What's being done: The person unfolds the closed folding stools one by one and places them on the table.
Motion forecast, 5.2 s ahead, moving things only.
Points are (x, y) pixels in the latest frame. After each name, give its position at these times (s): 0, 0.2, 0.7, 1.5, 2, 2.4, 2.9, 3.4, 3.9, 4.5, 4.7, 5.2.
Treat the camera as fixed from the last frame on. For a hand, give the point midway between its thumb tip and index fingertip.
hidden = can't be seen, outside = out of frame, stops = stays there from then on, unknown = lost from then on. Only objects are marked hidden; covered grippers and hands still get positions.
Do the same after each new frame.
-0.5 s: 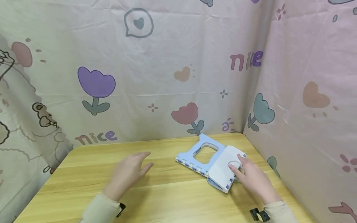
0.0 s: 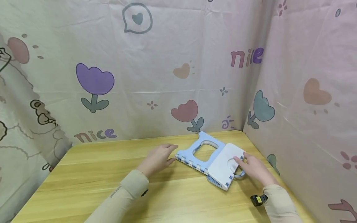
blue and white folding stool: (215, 160) (215, 160) (215, 160) (215, 160) (212, 162) (207, 164) (202, 165) (197, 167) (193, 169) (189, 171) (188, 172) (184, 175)
left hand: (173, 154) (179, 155) (187, 159) (187, 161) (183, 164) (178, 167) (173, 169) (167, 172) (162, 174) (158, 177) (157, 178) (156, 186)
right hand: (237, 156) (235, 156) (236, 158) (236, 161) (231, 162) (226, 165) (220, 167) (215, 168) (211, 170) (207, 172) (206, 173) (202, 175)

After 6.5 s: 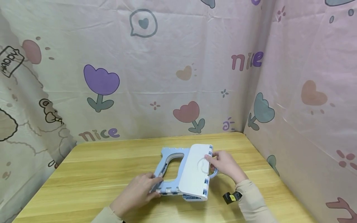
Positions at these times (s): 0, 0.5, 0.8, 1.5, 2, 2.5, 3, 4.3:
blue and white folding stool: (184, 172) (185, 169) (186, 168) (186, 164) (185, 162) (182, 160) stops
left hand: (158, 190) (161, 191) (163, 191) (168, 190) (171, 190) (175, 188) (180, 188) (181, 187)
right hand: (204, 160) (205, 153) (207, 146) (207, 132) (201, 131) (193, 129) (186, 136) (178, 181)

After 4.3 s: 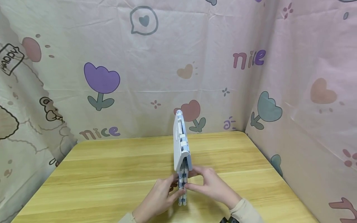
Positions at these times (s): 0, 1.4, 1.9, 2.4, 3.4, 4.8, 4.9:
left hand: (182, 185) (179, 186) (176, 186) (174, 187) (170, 187) (165, 188) (164, 188)
right hand: (179, 180) (180, 182) (182, 182) (186, 181) (189, 181) (194, 181) (194, 181)

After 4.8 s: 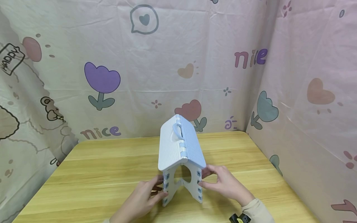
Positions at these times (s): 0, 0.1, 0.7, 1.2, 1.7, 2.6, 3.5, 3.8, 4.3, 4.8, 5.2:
blue and white folding stool: (182, 157) (182, 157) (182, 158) (182, 158) (182, 158) (182, 158) (182, 159) (182, 159) (180, 162) (177, 164) (176, 165)
left hand: (165, 188) (165, 188) (163, 189) (159, 180) (153, 154) (169, 145) unknown
right hand: (195, 181) (195, 182) (196, 181) (199, 173) (202, 148) (188, 142) (188, 145) (187, 146) unknown

